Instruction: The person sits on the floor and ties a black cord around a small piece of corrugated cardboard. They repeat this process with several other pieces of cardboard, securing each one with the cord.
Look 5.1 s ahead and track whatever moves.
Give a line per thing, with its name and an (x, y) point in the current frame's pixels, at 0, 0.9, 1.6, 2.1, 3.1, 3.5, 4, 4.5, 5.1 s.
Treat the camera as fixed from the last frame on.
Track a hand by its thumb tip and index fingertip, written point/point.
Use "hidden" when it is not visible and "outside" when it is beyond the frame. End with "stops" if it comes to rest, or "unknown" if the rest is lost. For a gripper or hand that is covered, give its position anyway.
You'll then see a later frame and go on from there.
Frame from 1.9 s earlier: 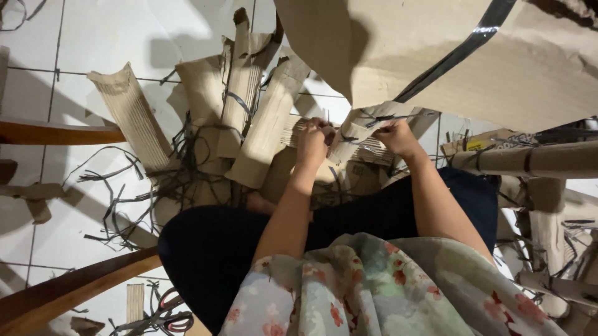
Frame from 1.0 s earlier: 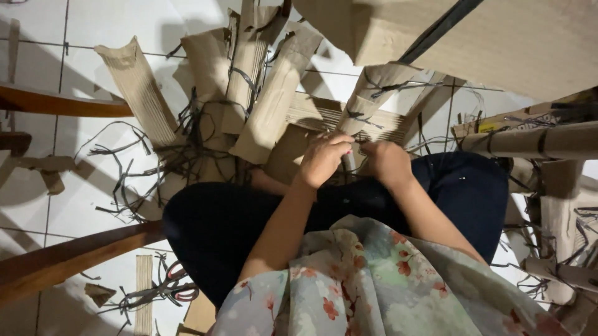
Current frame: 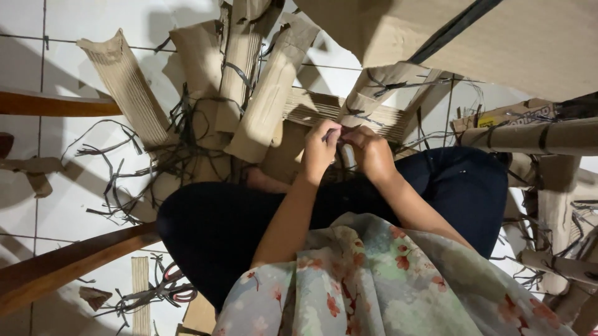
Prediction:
left hand: (339, 128)/(340, 126) (325, 122)/(320, 127) (322, 120)/(329, 120) (312, 117)/(320, 115) (345, 133)/(347, 129) (332, 135)/(337, 131) (336, 131)/(333, 128) (336, 127)/(325, 115) (334, 129)/(318, 111)
right hand: (343, 142)/(342, 138) (346, 142)/(343, 139) (354, 138)/(354, 137) (368, 130)/(364, 133) (353, 144)/(351, 142) (343, 141)/(341, 131) (348, 135)/(343, 134) (347, 136)/(342, 135) (346, 141)/(342, 135)

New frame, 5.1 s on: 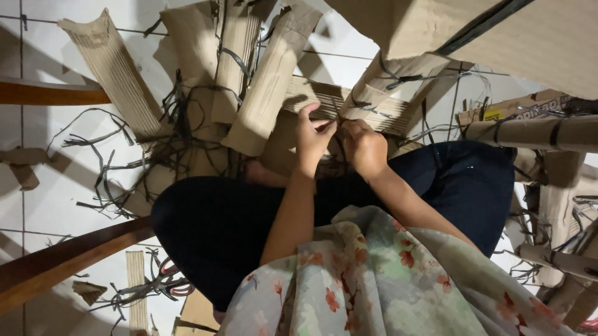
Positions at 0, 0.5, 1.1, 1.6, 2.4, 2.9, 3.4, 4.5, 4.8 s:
wooden stool wrapped in cardboard: (467, 34) (467, 34) (467, 34) (467, 34) outside (364, 16) (379, 21) outside outside
flat corrugated cardboard strip: (335, 99) (335, 99) (335, 99) (335, 99) (335, 99) (335, 99) (335, 99) (334, 144) (366, 140)
black cord: (339, 121) (342, 126) (347, 125) (355, 125) (294, 101) (273, 111) (274, 120) stops
left hand: (336, 121)/(319, 102) (341, 121)/(336, 120) (329, 114)/(320, 118) (348, 129)/(338, 104) (293, 103)/(266, 92) (288, 112)/(255, 90) (308, 118)/(268, 115) (311, 125)/(288, 125) (315, 128)/(291, 125)
right hand: (348, 134)/(344, 128) (345, 128)/(346, 125) (360, 129)/(358, 129) (354, 123)/(361, 124) (293, 116)/(295, 112) (275, 119)/(275, 111) (361, 132)/(366, 118) (359, 149)/(358, 140) (359, 133)/(366, 125)

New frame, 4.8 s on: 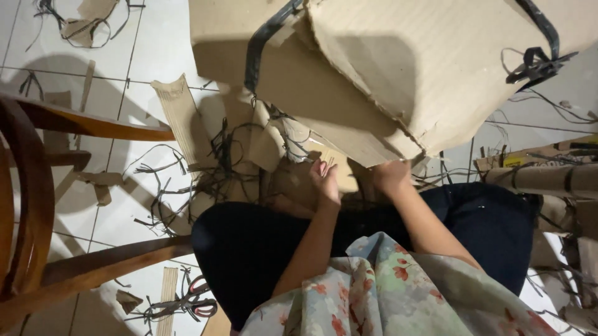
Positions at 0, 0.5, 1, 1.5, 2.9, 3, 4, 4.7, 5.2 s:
wooden stool wrapped in cardboard: (378, 65) (378, 65) (378, 65) (378, 65) (378, 65) (378, 65) outside outside (300, 37)
flat corrugated cardboard strip: (369, 166) (391, 176) (411, 215) (395, 226) (346, 221) (373, 233) (502, 125) (437, 147) (328, 183)
left hand: (337, 164)/(317, 161) (383, 150)/(376, 153) (376, 171)/(384, 173) (327, 170)/(295, 161) (333, 184)/(328, 170) (360, 195)/(362, 185) (426, 144)/(423, 136) (316, 127)/(319, 119) (242, 136)/(237, 131)
right hand: (377, 170)/(385, 163) (397, 184)/(389, 166) (404, 214)/(396, 171) (417, 214)/(396, 180) (370, 199)/(377, 136) (379, 195)/(385, 145) (502, 85)/(541, 55) (408, 123)/(441, 91) (333, 158)/(359, 131)

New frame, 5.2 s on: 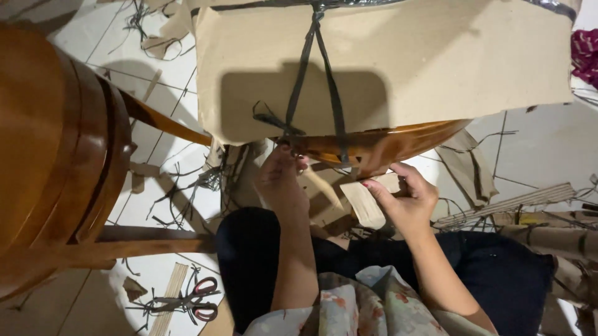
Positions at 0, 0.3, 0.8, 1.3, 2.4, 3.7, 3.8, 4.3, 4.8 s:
wooden stool wrapped in cardboard: (364, 79) (352, 82) (338, 111) stops
flat corrugated cardboard strip: (368, 198) (358, 197) (357, 201) (356, 189) (361, 189) (358, 186) (358, 186) (356, 188) (360, 185)
black cord: hidden hidden hidden hidden (397, 204) (388, 215) (384, 213) (421, 192) (383, 188)
left hand: (292, 151)/(289, 146) (284, 154)/(285, 147) (357, 199)/(338, 185) (347, 180)/(333, 183) (352, 202)/(342, 210) (372, 214)/(376, 211) (363, 210)/(367, 209) (346, 200)/(338, 197) (354, 195)/(337, 189)
right hand: (366, 183)/(393, 164) (360, 186)/(387, 169) (372, 195)/(397, 191) (369, 179)/(393, 170) (399, 215)/(409, 217) (399, 215)/(393, 214) (401, 215)/(396, 211) (457, 203)/(461, 202) (398, 178)/(400, 179)

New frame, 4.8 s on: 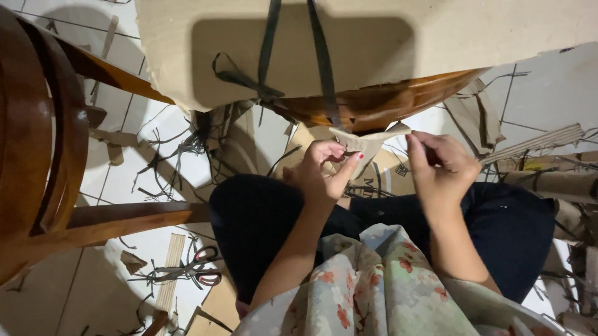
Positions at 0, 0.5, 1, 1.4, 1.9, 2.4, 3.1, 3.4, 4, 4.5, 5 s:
black cord: (392, 145) (370, 147) (347, 145) (348, 145) (340, 138) (349, 154) (389, 159) (387, 156) (369, 148) (350, 147) (354, 152)
left hand: (359, 155)/(340, 149) (351, 143)/(342, 142) (355, 144)/(338, 126) (352, 145)/(340, 124) (334, 137)/(332, 130) (354, 176)/(349, 177) (374, 163)/(380, 155) (369, 157)/(378, 157) (356, 147)/(365, 144) (329, 138)/(324, 134) (360, 161)/(351, 158)
right hand: (409, 133)/(412, 134) (394, 128)/(385, 128) (350, 142)/(373, 141) (348, 145)/(364, 118) (340, 146)/(355, 127) (344, 138)/(374, 116) (396, 163)/(392, 164) (365, 188)/(360, 181) (375, 163)/(368, 159) (368, 149)/(362, 149) (363, 155)/(357, 158)

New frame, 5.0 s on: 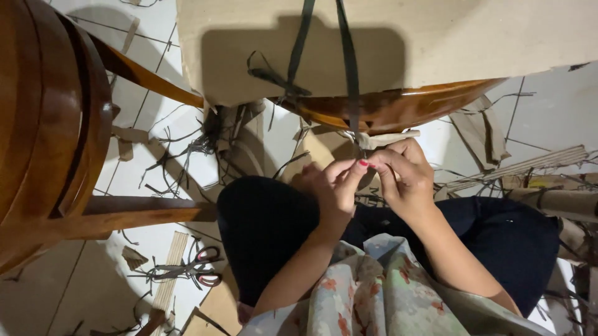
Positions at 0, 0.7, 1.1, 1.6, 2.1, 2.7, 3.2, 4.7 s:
left hand: (369, 165)/(360, 163) (325, 158)/(323, 157) (305, 168)/(316, 140) (311, 134)/(315, 123) (355, 145)/(358, 151) (367, 153)/(361, 155) (360, 157)/(357, 158) (346, 152)/(351, 151)
right hand: (374, 158)/(368, 161) (376, 158)/(378, 159) (371, 173)/(370, 180) (377, 162)/(376, 166) (379, 160)/(377, 165) (357, 165)/(353, 167) (369, 164)/(363, 161) (373, 155)/(365, 153)

